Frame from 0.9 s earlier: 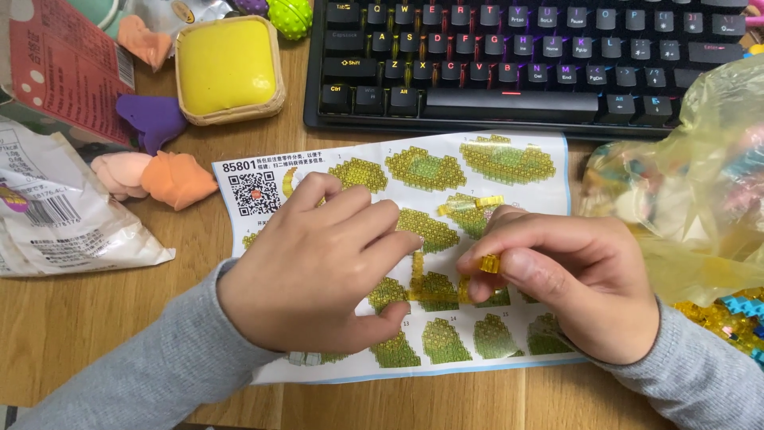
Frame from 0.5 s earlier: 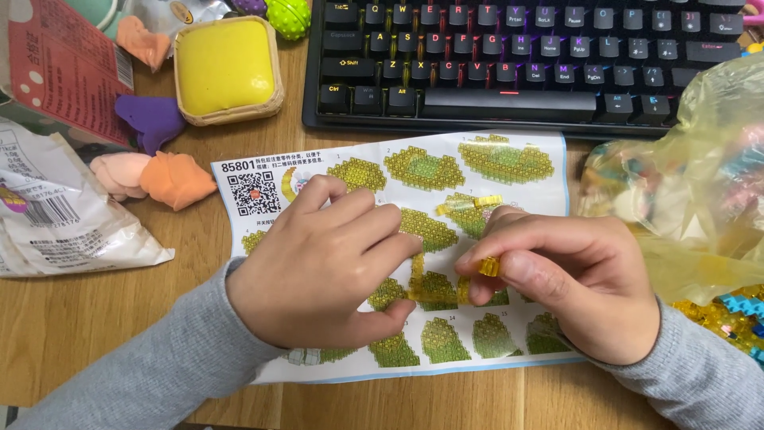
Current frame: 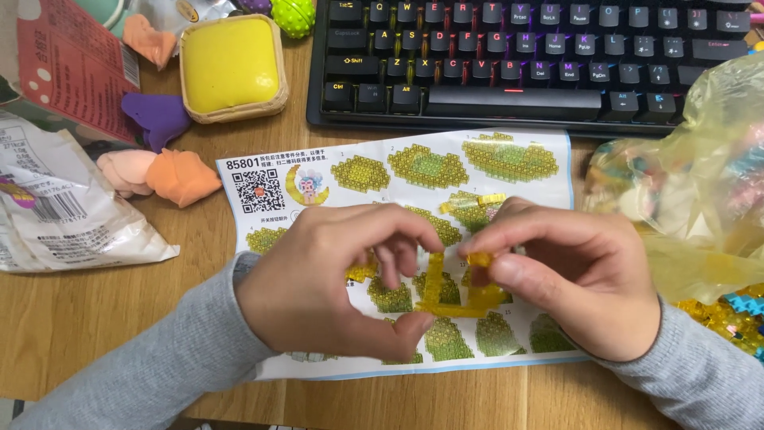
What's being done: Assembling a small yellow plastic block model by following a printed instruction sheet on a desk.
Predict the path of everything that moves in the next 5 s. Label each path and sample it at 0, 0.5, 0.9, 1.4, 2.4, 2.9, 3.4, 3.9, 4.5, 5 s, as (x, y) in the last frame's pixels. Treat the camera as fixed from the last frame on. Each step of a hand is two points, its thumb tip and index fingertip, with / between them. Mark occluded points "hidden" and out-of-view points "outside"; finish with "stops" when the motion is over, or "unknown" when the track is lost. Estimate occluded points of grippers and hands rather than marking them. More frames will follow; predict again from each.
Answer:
translucent yellow block assembly: (460, 299) (467, 271) (464, 268) (459, 260) (457, 268) (472, 264) (461, 269) (433, 277) (451, 276) (447, 273)
small translucent yellow brick: (479, 259) (462, 230) (465, 224) (459, 237) (435, 248) (435, 240) (442, 244) (415, 227) (420, 241) (419, 249)
left hand: (422, 324)/(434, 255) (425, 279)/(445, 219) (424, 275)/(446, 220) (430, 277)/(447, 228) (426, 263)/(419, 237) (429, 256)/(429, 249) (423, 254)/(441, 255) (412, 233)/(410, 243) (421, 251)/(409, 258) (414, 294)/(401, 229)
right hand: (495, 262)/(471, 249) (479, 242)/(465, 220) (482, 236)/(468, 218) (471, 246)/(466, 233) (453, 264)/(454, 235) (452, 260)/(457, 228) (454, 251)/(456, 238) (440, 310)/(456, 236) (453, 302)/(458, 230) (458, 304)/(459, 242)

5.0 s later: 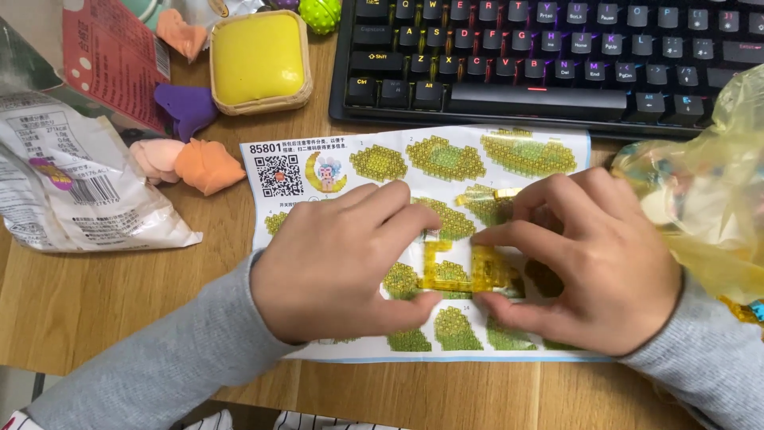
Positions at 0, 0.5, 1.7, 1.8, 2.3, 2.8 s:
translucent yellow block assembly: (468, 271) (476, 266) (480, 263) stops
small translucent yellow brick: (441, 246) (450, 239) (456, 234) stops
left hand: (434, 290)/(424, 225) (439, 280)/(424, 232) (429, 261)/(416, 259) (433, 264)/(420, 260) (433, 236)/(420, 194) (407, 185)/(402, 149)
right hand: (478, 302)/(480, 240) (485, 294)/(490, 234) (490, 288)/(499, 232) (487, 293)/(499, 230) (489, 290)/(498, 231) (493, 289)/(496, 233)

